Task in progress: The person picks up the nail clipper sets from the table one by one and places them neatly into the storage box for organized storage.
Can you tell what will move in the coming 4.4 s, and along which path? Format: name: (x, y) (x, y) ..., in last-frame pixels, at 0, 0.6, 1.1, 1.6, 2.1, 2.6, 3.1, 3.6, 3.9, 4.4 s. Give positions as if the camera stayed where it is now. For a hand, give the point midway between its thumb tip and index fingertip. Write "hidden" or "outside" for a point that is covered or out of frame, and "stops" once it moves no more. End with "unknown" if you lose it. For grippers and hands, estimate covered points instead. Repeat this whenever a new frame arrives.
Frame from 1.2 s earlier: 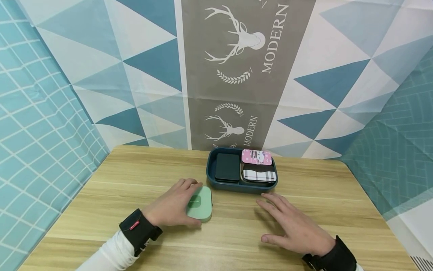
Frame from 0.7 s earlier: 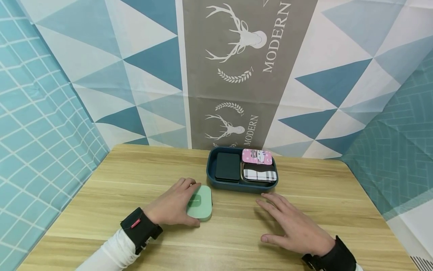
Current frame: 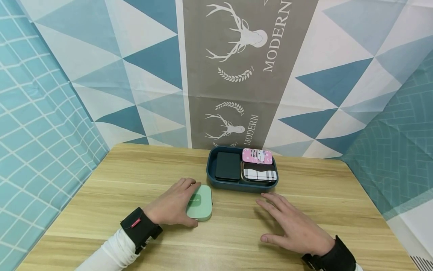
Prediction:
mint green nail clipper case: (200, 202) (200, 202) (199, 203) (196, 202) (193, 198) (193, 195) (195, 189) (197, 183) (199, 180) (205, 172)
left hand: (195, 205) (196, 205) (195, 205) (192, 204) (189, 200) (189, 197) (190, 191) (193, 185) (195, 181) (201, 173)

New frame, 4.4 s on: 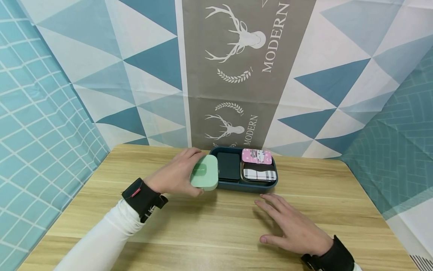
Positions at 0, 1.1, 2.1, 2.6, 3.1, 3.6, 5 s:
mint green nail clipper case: (204, 172) (218, 161) (229, 157) (230, 159) (231, 160) stops
left hand: (201, 173) (214, 161) (224, 157) (225, 159) stops

